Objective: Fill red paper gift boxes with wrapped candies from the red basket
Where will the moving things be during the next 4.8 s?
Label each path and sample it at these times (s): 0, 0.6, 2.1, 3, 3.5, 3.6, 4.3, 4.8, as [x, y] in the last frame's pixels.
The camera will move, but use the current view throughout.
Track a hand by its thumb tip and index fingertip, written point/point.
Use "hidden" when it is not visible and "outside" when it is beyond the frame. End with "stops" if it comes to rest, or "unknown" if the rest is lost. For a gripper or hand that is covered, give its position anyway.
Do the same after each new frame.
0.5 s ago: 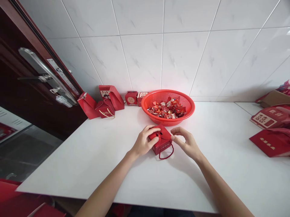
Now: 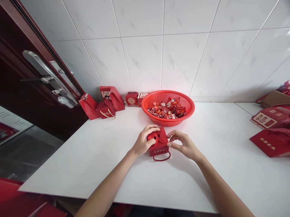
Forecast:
left hand: [154, 140]/[161, 132] [155, 138]/[159, 129] [156, 138]/[154, 126] [157, 140]/[154, 122] [157, 140]/[155, 123] [157, 140]/[156, 124] stops
right hand: [167, 143]/[168, 139] [167, 143]/[165, 136] [167, 142]/[165, 136] [167, 143]/[164, 137] [167, 143]/[164, 137] [167, 143]/[164, 137] [166, 147]/[164, 137] [169, 152]/[171, 141]

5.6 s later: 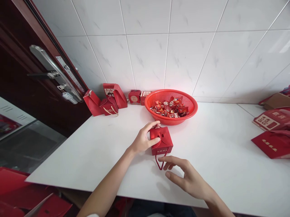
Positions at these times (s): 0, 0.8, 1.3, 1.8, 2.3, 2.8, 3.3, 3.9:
red gift box with cord handles and gold emblem: [161, 141] [160, 145] [161, 143] [163, 144] [165, 145] [168, 144] [170, 147] [171, 147]
left hand: [160, 138]/[160, 123] [159, 137]/[161, 127] [160, 140]/[157, 120] [165, 147]/[162, 121] [166, 151]/[163, 122] [166, 147]/[166, 125] [168, 149]/[169, 131] [169, 149]/[170, 133]
right hand: [167, 171]/[159, 160] [167, 129]/[163, 130] [164, 124]/[160, 124] [165, 125]/[163, 123] [167, 133]/[165, 128] [168, 125]/[169, 120] [172, 135]/[165, 129] [162, 132]/[159, 128]

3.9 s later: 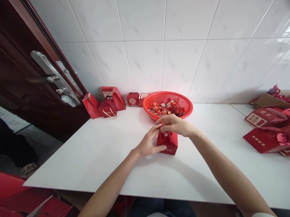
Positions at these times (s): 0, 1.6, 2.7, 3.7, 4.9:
red gift box with cord handles and gold emblem: [168, 142] [252, 141] stops
red gift box with white interior: hidden hidden hidden outside [104, 190]
left hand: [167, 147]/[168, 132] [164, 143]/[165, 127] [162, 136]/[162, 136] outside [102, 161]/[114, 151]
right hand: [160, 131]/[157, 128] [260, 128]/[251, 125] [203, 135]/[203, 137] [178, 151]/[178, 156] [177, 151]/[177, 157]

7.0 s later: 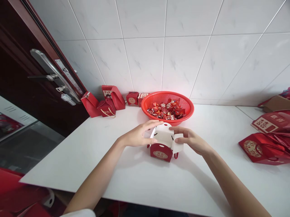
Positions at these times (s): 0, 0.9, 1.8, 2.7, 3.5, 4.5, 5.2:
red gift box with white interior: [164, 145] [163, 145] [162, 143] [160, 142] [162, 151] [162, 157] [159, 141]
left hand: [159, 142]/[164, 124] [160, 150]/[163, 146] [156, 149]/[151, 154] [153, 149]/[140, 121] [155, 136]/[159, 135] [156, 144]/[161, 135] [155, 130]/[158, 126]
right hand: [175, 140]/[168, 129] [172, 140]/[166, 129] [169, 137]/[165, 129] [170, 145]/[168, 127] [173, 160]/[168, 164] unknown

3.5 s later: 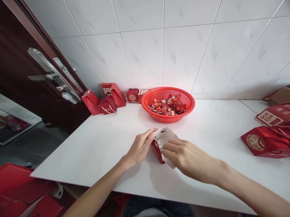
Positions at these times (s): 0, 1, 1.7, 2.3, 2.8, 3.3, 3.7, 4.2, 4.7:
red gift box with white interior: [163, 146] [163, 152] [160, 137] stops
handful of wrapped candies: hidden hidden hidden hidden [160, 110] [159, 97] [163, 100] [167, 101] [171, 99]
left hand: [155, 132]/[160, 130] [156, 140]/[161, 131] [155, 126]/[158, 122] [159, 113]/[163, 109] [159, 117]/[163, 111] [164, 100]/[163, 99] [168, 105]/[168, 102] [167, 106]/[167, 102] [163, 104]/[165, 99]

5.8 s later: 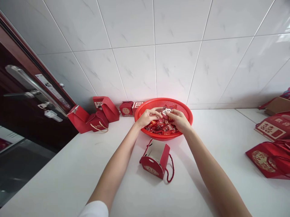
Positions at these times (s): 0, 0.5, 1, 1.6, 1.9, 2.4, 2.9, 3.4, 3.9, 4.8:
handful of wrapped candies: [167, 113] [180, 108] [185, 108] [177, 109] [177, 109] [176, 110] [171, 111] [174, 111] [176, 111] [178, 110]
left hand: [160, 118]/[161, 118] [154, 117]/[156, 115] [155, 125]/[155, 119] [161, 122]/[160, 120] [154, 129]/[156, 125] [163, 110]/[162, 111] [166, 111]/[166, 108] [159, 112]/[160, 113] [151, 132]/[152, 127] [154, 135]/[159, 124]
right hand: [165, 111]/[168, 114] [181, 103]/[181, 108] [186, 104]/[186, 109] [177, 105]/[180, 108] [176, 105]/[178, 107] [173, 107]/[175, 109] [167, 111]/[170, 108] [170, 108]/[172, 108] [175, 107]/[178, 108] [177, 107]/[179, 108]

